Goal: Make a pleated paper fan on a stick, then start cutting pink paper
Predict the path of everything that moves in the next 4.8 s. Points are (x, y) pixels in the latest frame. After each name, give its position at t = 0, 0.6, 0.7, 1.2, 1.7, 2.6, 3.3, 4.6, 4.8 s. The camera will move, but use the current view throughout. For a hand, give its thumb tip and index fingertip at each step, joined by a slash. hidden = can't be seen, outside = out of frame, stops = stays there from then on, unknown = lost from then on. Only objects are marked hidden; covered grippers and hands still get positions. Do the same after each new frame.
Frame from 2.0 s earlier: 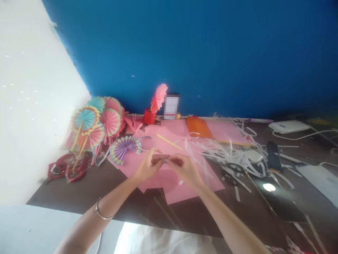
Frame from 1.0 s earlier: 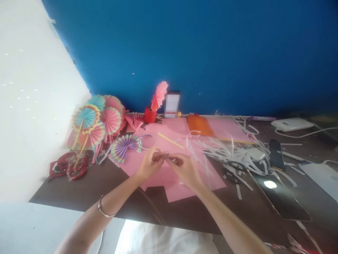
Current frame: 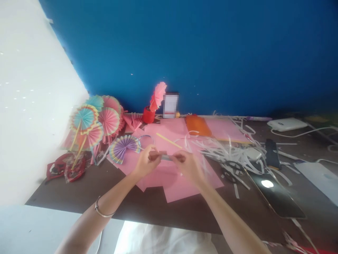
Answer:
light blue paper strip: (166, 157) (166, 153) (167, 153) (167, 153) (164, 154) (160, 152) (159, 152) (155, 151) (156, 150)
left hand: (163, 155)/(156, 154) (164, 153)/(167, 152) (162, 151)/(165, 151) (162, 152)/(164, 150) (167, 155)/(167, 150) (157, 147)/(160, 147) (164, 151)/(165, 150) (161, 150)/(161, 148) (156, 145)/(158, 143)

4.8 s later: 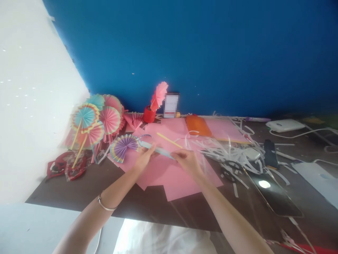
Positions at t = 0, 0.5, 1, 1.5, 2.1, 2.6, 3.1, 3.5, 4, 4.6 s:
light blue paper strip: (157, 150) (162, 149) (169, 148) (170, 146) (167, 153) (167, 155) (166, 155) (166, 155) (166, 143) (170, 149)
left hand: (157, 144)/(159, 143) (147, 138)/(154, 138) (154, 144)/(155, 147) (154, 144)/(155, 147) (166, 155)/(166, 155) (165, 158)/(169, 158) (166, 158)/(168, 158) (166, 158)/(167, 158) (152, 144)/(152, 145) (157, 147)/(158, 147)
right hand: (172, 153)/(171, 158) (177, 149)/(174, 152) (185, 143)/(180, 146) (188, 143)/(183, 148) (173, 156)/(168, 154) (173, 158)/(166, 155) (171, 159)/(165, 157) (171, 157)/(167, 157) (203, 139)/(200, 139) (189, 145)/(186, 139)

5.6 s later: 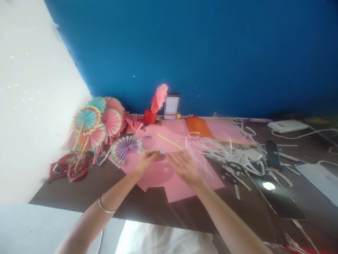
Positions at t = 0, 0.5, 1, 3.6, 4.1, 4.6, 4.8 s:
right hand: (171, 158)/(166, 155) (167, 162)/(165, 157) (169, 156)/(166, 158) (165, 160)/(167, 169) (167, 160)/(169, 170) (168, 160)/(168, 168) (168, 159)/(168, 165)

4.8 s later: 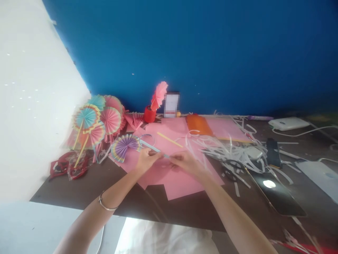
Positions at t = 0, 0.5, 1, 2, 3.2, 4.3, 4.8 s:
right hand: (167, 157)/(168, 163) (171, 155)/(168, 159) (170, 155)/(170, 163) (170, 153)/(172, 163) (170, 152)/(171, 159) (169, 156)/(166, 155) (167, 156)/(166, 158)

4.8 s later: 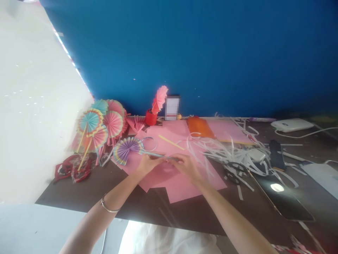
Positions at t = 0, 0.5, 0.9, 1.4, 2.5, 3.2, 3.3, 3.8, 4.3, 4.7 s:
light blue paper strip: (160, 155) (159, 155) (158, 154) (168, 141) (172, 140) stops
thin roll of white tape: (149, 144) (149, 144) (149, 144) (149, 144) (169, 150) (169, 151) (169, 151) (168, 151) (167, 153) (167, 153)
left hand: (165, 159)/(164, 154) (165, 156)/(165, 157) (165, 157)/(165, 157) (153, 146)/(157, 144) (161, 154)/(161, 150) (161, 154)/(161, 153) (161, 153)/(161, 152) (161, 153)/(161, 151) (161, 155)/(162, 150) (160, 156)/(163, 152)
right hand: (169, 158)/(167, 161) (169, 159)/(168, 163) (170, 158)/(167, 161) (181, 150)/(179, 153) (177, 150)/(176, 148) (179, 152)/(179, 148) (179, 152)/(179, 148) (179, 152)/(178, 150) (175, 155)/(175, 152) (177, 153)/(175, 151)

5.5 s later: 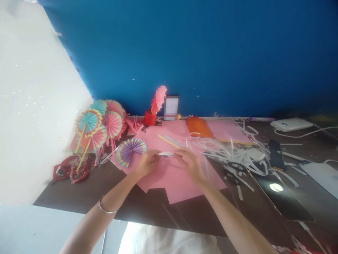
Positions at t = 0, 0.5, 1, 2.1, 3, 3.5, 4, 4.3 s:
thin roll of white tape: (166, 155) (172, 158) (170, 159) (162, 158) (154, 146) (153, 143) (152, 142) (155, 143)
left hand: (160, 157)/(162, 155) (164, 157)/(166, 155) (162, 153)/(162, 148) (165, 164)/(164, 167) (157, 156)/(157, 156) (152, 154)/(157, 149) (152, 153)/(159, 148) (155, 155)/(163, 149)
right hand: (175, 155)/(172, 154) (178, 152)/(177, 153) (180, 150)/(182, 154) (183, 147)/(183, 149) (194, 143)/(194, 144) (197, 141)/(197, 144) (210, 151)/(209, 140) (175, 158)/(175, 151)

